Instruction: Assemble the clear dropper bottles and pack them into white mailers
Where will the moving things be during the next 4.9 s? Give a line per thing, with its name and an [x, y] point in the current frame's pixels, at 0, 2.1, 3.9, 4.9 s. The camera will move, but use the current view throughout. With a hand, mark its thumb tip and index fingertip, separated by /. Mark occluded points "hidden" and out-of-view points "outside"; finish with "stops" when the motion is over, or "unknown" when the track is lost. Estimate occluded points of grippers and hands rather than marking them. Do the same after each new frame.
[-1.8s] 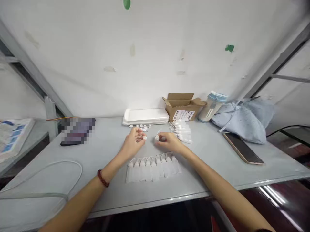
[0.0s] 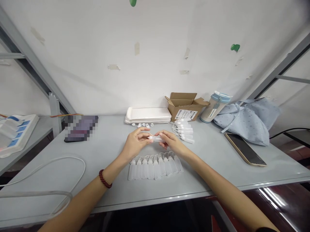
clear dropper bottle: [157, 139] [160, 133] [163, 132] [160, 136]
small white nozzle cap: [151, 138] [154, 130] [156, 129] [154, 133]
right hand: [159, 133]/[155, 137] [163, 129]/[161, 133] [165, 128]/[161, 133] [162, 131]/[159, 136]

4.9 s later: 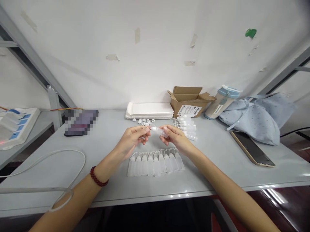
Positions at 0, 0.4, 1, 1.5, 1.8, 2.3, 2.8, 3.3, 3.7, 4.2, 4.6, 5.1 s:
clear dropper bottle: [160, 132] [159, 136] [158, 135] [160, 136] [159, 136] [160, 135] [160, 137] [157, 135] [158, 136] [156, 135] [160, 135] [187, 113]
small white nozzle cap: [154, 129] [153, 135] [152, 136] [153, 137] [153, 137] [153, 136] [153, 139] [150, 136] [151, 135] [150, 135] [153, 136] [182, 111]
left hand: [149, 129]/[153, 131] [155, 133]/[153, 138] [155, 134]/[154, 139] [156, 140]/[155, 136] [156, 135]/[156, 138] [156, 135]/[156, 142] [159, 142]/[156, 142] [153, 132]/[151, 144] [156, 133]/[153, 143] [153, 131]/[150, 143] [155, 135]/[153, 139] [134, 125]/[136, 119]
right hand: [163, 127]/[160, 132] [161, 130]/[159, 135] [162, 129]/[157, 132] [162, 129]/[158, 132] [161, 128]/[158, 132] [163, 127]/[159, 133] [161, 129]/[158, 134] [157, 137]/[158, 138] [158, 134]/[162, 142] [157, 138]/[154, 134] [159, 133]/[157, 136] [189, 114]/[186, 111]

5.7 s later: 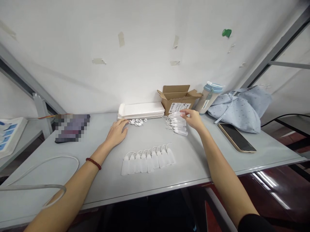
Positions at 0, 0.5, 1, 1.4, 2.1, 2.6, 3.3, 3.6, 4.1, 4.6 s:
clear dropper bottle: [171, 157] [171, 157] [171, 157] [171, 157] [173, 156] [174, 157] [159, 132] [152, 135] [149, 137] [149, 135]
small white nozzle cap: hidden hidden hidden hidden hidden [130, 122] [126, 127] [138, 130] [143, 131] [144, 132]
left hand: [127, 127]/[130, 122] [127, 128]/[131, 122] [128, 128]/[132, 123] [128, 129]/[134, 122] [126, 127]/[130, 123] [128, 128]/[133, 123] [125, 128]/[129, 127] [140, 130]/[140, 127] [143, 130]/[144, 127] [144, 131]/[146, 129]
right hand: [182, 115]/[179, 113] [182, 116]/[179, 114] [182, 114]/[179, 114] [172, 132]/[172, 134] [171, 154]/[170, 157] [170, 157]/[172, 159] [157, 135]/[159, 136] [153, 137]/[154, 138] [151, 141]/[152, 141] [150, 137]/[154, 137]

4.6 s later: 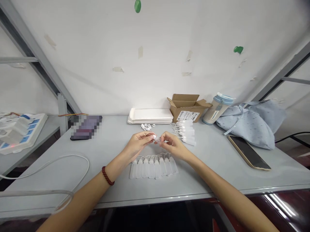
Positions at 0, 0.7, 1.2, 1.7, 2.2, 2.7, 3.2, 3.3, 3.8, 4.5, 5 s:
small white nozzle cap: [154, 137] [158, 143] [156, 142] stops
left hand: [155, 136]/[156, 135] [159, 142]/[159, 138] [158, 143]/[154, 137] [157, 137]/[156, 146] [158, 140]/[158, 147] [158, 143]/[160, 145] [157, 140]/[155, 148] [157, 139]/[155, 147] [158, 143]/[154, 151] [156, 139]/[157, 147] [158, 142]/[157, 147]
right hand: [159, 143]/[163, 143] [164, 142]/[164, 141] [161, 142]/[163, 141] [159, 142]/[162, 141] [160, 141]/[163, 139] [162, 139]/[164, 140] [160, 142]/[163, 139] [161, 140]/[162, 138] [163, 136]/[165, 140] [161, 140]/[159, 137] [162, 138]/[161, 138]

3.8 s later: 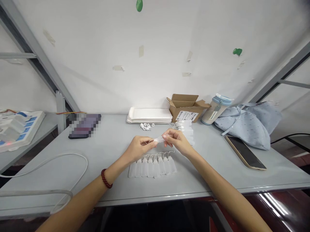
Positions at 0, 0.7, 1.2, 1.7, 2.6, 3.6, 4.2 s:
clear dropper bottle: [161, 139] [161, 137] [161, 137] [160, 135] [160, 139] [189, 121] [189, 125]
small white nozzle cap: [155, 140] [154, 139] [154, 139] [153, 137] [155, 141] [183, 120] [183, 124]
left hand: [157, 142]/[153, 150] [156, 138]/[156, 147] [157, 141]/[156, 146] [154, 136]/[154, 144] [157, 141]/[151, 149] [141, 134]/[147, 129] [142, 134]/[147, 131]
right hand: [163, 135]/[164, 139] [160, 139]/[158, 136] [162, 138]/[160, 137] [160, 138]/[158, 133] [162, 137]/[162, 141] [192, 120]/[190, 118] [192, 128]/[190, 126]

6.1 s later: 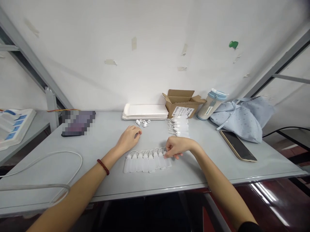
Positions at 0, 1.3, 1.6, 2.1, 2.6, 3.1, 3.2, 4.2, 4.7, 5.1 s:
clear dropper bottle: [168, 159] [155, 137] [153, 136] [153, 136] [153, 136] [154, 136] [154, 136] [154, 135] [155, 136] [153, 133]
small white nozzle cap: [140, 132] [150, 135] [147, 133] [148, 135] [147, 135] [148, 134] [148, 135] [148, 133] [150, 135] [147, 133]
left hand: [137, 134]/[142, 136] [150, 136]/[152, 134] [148, 134]/[150, 133] [150, 135]/[150, 135] [150, 136]/[150, 135] [149, 135]/[150, 134] [150, 136]/[150, 133] [150, 132]/[150, 138] [151, 132]/[149, 141] [148, 130]/[148, 139]
right hand: [167, 158]/[175, 157] [154, 140]/[154, 136] [154, 139]/[153, 135] [153, 139]/[154, 135] [153, 138]/[154, 136] [153, 135]/[154, 139] [154, 134]/[154, 140] [155, 130]/[157, 139] [154, 130]/[156, 138] [153, 134]/[152, 132]

